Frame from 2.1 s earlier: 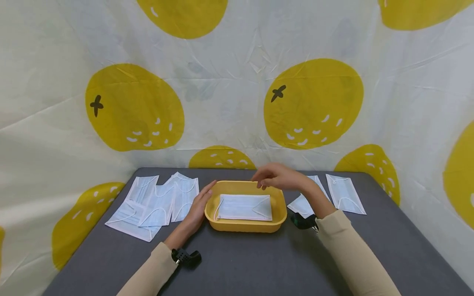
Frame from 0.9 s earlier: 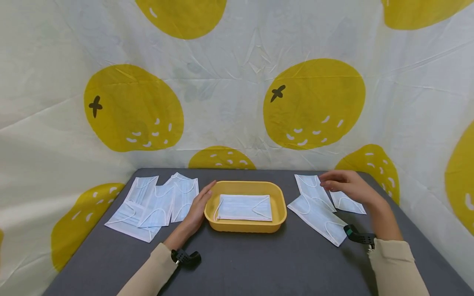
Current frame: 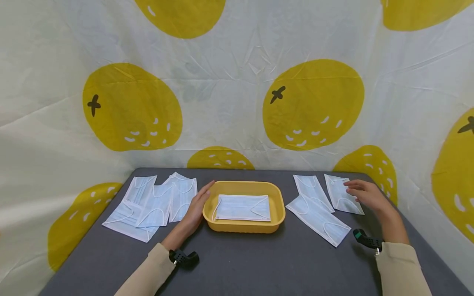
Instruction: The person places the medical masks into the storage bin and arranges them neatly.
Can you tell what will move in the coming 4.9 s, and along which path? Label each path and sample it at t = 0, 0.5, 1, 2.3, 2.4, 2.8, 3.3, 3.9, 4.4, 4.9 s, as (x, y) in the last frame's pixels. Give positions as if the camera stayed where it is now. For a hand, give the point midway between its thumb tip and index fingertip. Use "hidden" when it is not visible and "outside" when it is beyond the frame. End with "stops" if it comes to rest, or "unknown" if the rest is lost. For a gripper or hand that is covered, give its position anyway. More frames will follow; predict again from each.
right hand: (351, 188) (358, 197) (360, 201) (358, 199) (357, 200) (357, 200) (356, 198) (351, 198) (350, 198) (354, 195)

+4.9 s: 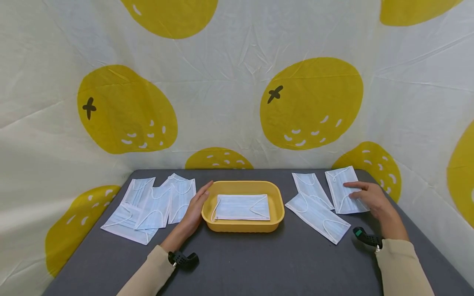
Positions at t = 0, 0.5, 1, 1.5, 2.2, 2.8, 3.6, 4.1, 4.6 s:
light blue medical mask: (346, 190) (347, 184) (344, 179) (338, 176) (332, 174) (328, 174) (322, 172) (318, 173) (311, 174)
right hand: (353, 192) (355, 185) (351, 180) (344, 176) (339, 174) (336, 174) (330, 173) (326, 175) (320, 176)

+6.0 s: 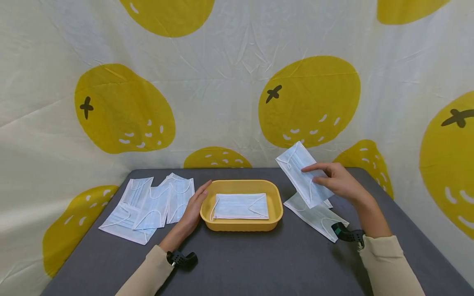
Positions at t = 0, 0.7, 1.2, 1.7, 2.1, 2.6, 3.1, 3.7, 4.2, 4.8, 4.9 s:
light blue medical mask: (304, 174) (297, 177) (287, 180) (275, 180) (266, 178) (255, 178) (245, 182) (244, 189) (240, 190) (238, 199) (237, 202)
right hand: (313, 177) (305, 179) (295, 181) (284, 182) (275, 179) (264, 179) (254, 181) (250, 187) (248, 188) (245, 196) (243, 198)

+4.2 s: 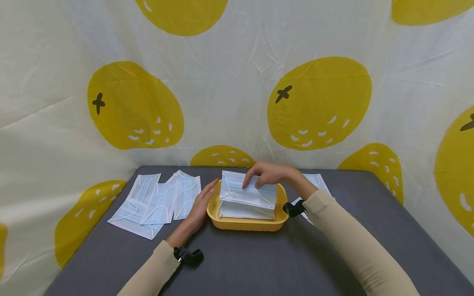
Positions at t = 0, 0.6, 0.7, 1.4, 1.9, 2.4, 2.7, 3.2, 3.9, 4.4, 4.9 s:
light blue medical mask: (248, 190) (245, 199) (244, 201) (246, 204) stops
right hand: (255, 188) (252, 196) (250, 198) (254, 202) (255, 201) (255, 197) (254, 194) (251, 193) (249, 192) (251, 186) (276, 181)

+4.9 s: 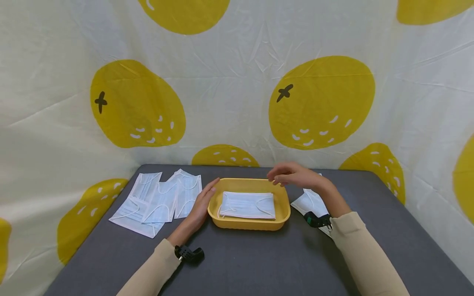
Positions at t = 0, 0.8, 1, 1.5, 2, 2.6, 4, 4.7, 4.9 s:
light blue medical mask: (319, 211) (319, 211) (319, 211) (319, 211) (319, 211) (326, 205) (323, 202) (321, 194) (322, 197)
right hand: (276, 179) (319, 178) (324, 180) (328, 193) (331, 198) (330, 204) (333, 198) (328, 196) (327, 198)

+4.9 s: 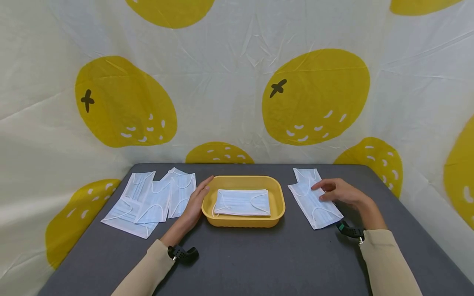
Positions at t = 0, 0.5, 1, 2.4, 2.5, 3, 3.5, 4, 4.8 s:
light blue medical mask: (315, 204) (316, 201) (317, 199) (321, 189) (321, 188) (321, 187) (321, 185) (320, 184) (316, 185)
right hand: (322, 195) (320, 194) (319, 194) (319, 183) (319, 183) (319, 180) (319, 178) (318, 176) (314, 177)

